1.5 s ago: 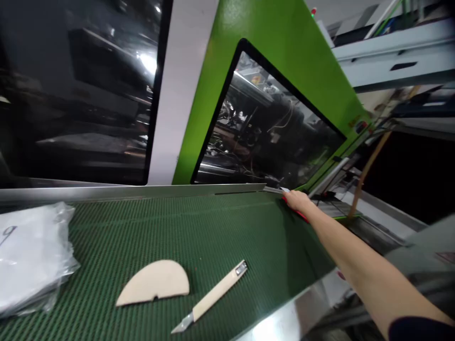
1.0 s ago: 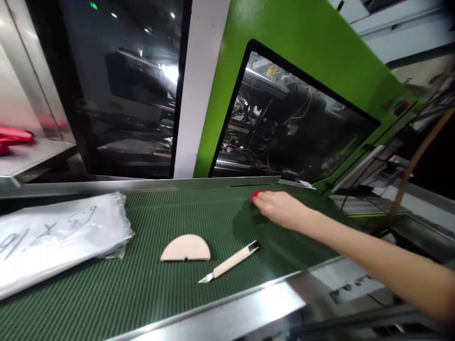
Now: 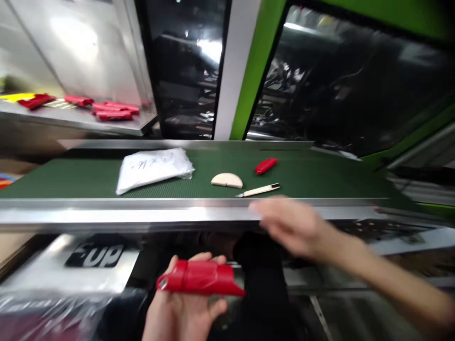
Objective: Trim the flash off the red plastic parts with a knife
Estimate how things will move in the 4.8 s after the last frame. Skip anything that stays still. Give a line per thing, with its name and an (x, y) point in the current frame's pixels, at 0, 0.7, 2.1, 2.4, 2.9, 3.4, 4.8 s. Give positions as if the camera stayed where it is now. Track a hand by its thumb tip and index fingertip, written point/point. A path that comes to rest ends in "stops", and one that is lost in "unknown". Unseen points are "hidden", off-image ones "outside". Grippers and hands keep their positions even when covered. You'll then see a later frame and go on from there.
red plastic housing part: (201, 278) (203, 316) (179, 289) (174, 276) (184, 299) (206, 317) (193, 333)
cream-handled trimming knife: (259, 190) (278, 235) (249, 301) (242, 277) (230, 240) (224, 233) (212, 263)
left hand: (191, 258)/(210, 255) (184, 296)/(218, 295) (162, 273)/(181, 264) (148, 270)/(168, 254) (174, 294)/(180, 263) (211, 296)/(203, 276) (191, 286)/(200, 278)
right hand: (275, 219)/(256, 211) (271, 243)/(273, 233) (215, 299)/(208, 298) (214, 278)/(205, 271) (204, 253)/(202, 256) (214, 237)/(209, 233) (224, 274)/(207, 264)

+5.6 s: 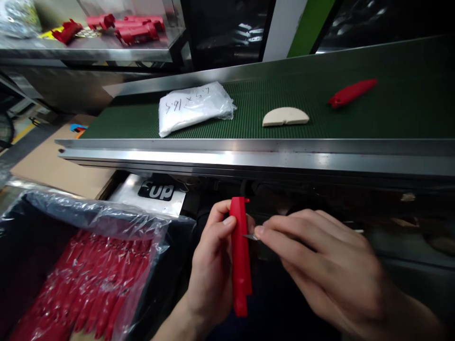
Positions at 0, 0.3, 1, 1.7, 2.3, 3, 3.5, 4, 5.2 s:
red plastic housing part: (240, 256) (239, 245) (239, 266) (242, 272) (247, 280) (248, 285) (252, 287) (249, 281) (276, 97)
red plastic housing part: (352, 94) (352, 94) (352, 94) (352, 94) (352, 94) (352, 94) (352, 94) (352, 94) (416, 105)
cream-handled trimming knife: (274, 236) (287, 264) (303, 214) (319, 217) (312, 221) (311, 223) (322, 224) (328, 219) hidden
left hand: (233, 214)/(239, 210) (231, 210)/(236, 204) (267, 241)/(253, 232) (270, 250)/(261, 242) (268, 267)/(271, 251) (253, 253)/(272, 253) (251, 248)/(282, 259) (248, 240)/(279, 271) (331, 61)/(343, 55)
right hand: (288, 246)/(260, 235) (286, 274)/(256, 267) (298, 230)/(272, 216) (306, 232)/(283, 216) (301, 233)/(280, 218) (304, 241)/(279, 232) (310, 248)/(280, 236) (308, 230)/(289, 221) outside

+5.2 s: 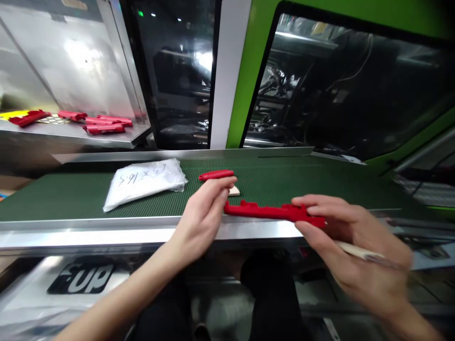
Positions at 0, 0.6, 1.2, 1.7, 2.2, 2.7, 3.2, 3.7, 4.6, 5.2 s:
red plastic housing part: (274, 212) outside outside outside outside outside outside outside outside outside
cream-handled trimming knife: (361, 254) outside outside outside outside outside outside outside (254, 335) (205, 332)
left hand: (225, 188)/(235, 180) (188, 336)/(183, 301) (159, 335)/(160, 313) outside/(171, 294) outside/(171, 303) outside/(183, 320) outside/(171, 320) outside/(173, 337) outside/(207, 340) outside
right hand: (307, 225)/(314, 215) (235, 332)/(226, 297) outside outside/(232, 336) (237, 327)/(231, 312) (226, 322)/(224, 309) (235, 335)/(228, 332) (214, 340)/outside (222, 335)/outside outside/(203, 337)

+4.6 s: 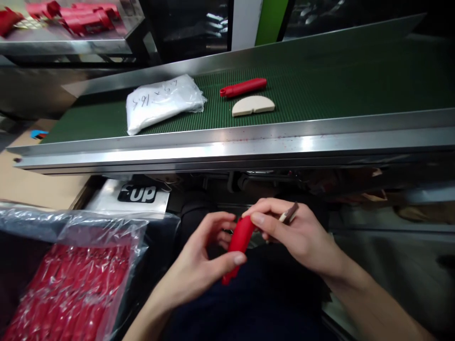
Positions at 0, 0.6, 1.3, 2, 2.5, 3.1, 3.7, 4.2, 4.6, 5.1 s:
red plastic housing part: (239, 246) (223, 268) (222, 271) (215, 255) (205, 232) (215, 267) (218, 276) (212, 274) (213, 277) (205, 279)
cream-handled trimming knife: (286, 217) (237, 210) (236, 213) (257, 238) (256, 263) (274, 212) (284, 200) (264, 218) stops
left hand: (246, 250)/(236, 222) (214, 222)/(230, 225) (213, 224)/(230, 227) (206, 213)/(220, 220) (196, 191)/(209, 199) (236, 234)/(224, 226) (239, 255)/(237, 247) (230, 247)/(237, 239) (225, 255)/(237, 242) (224, 264)/(233, 253)
right hand: (252, 216)/(244, 224) (261, 225)/(237, 211) (259, 227)/(235, 214) (253, 252)/(227, 241) (259, 279)/(230, 269) (267, 225)/(242, 213) (279, 213)/(257, 198) (265, 236)/(243, 222) (266, 238)/(242, 228) (265, 230)/(240, 220)

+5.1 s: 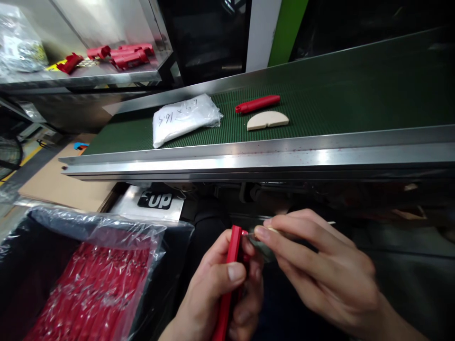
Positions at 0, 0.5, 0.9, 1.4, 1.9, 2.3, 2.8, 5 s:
red plastic housing part: (229, 282) (226, 302) (226, 308) (242, 326) (209, 247) (210, 247) (210, 247) hidden
cream-handled trimming knife: (284, 231) (291, 231) (294, 229) (324, 211) (259, 293) (260, 291) (267, 285) hidden
left hand: (247, 269)/(254, 260) (225, 255)/(271, 281) (226, 261)/(271, 295) (244, 280)/(291, 324) (196, 211)/(219, 195) stops
right hand: (284, 241)/(261, 229) (291, 258)/(256, 249) (287, 260)/(257, 250) (306, 226)/(290, 217) (254, 311)/(224, 307) (254, 306)/(226, 301) (265, 300)/(237, 298) (202, 122)/(205, 118)

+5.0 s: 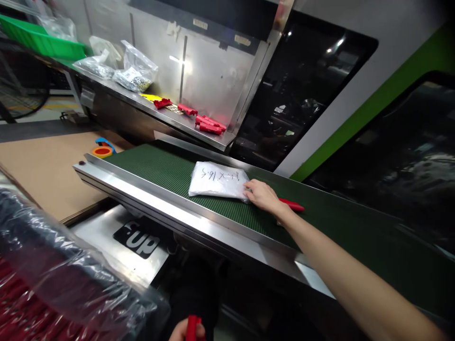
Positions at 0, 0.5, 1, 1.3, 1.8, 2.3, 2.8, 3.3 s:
small clear plastic bag: hidden hidden (278, 265) outside outside outside outside outside
right hand: (242, 193)/(244, 190) (244, 179)/(246, 179) (258, 241)/(264, 254) (255, 325)/(248, 339) outside outside outside outside

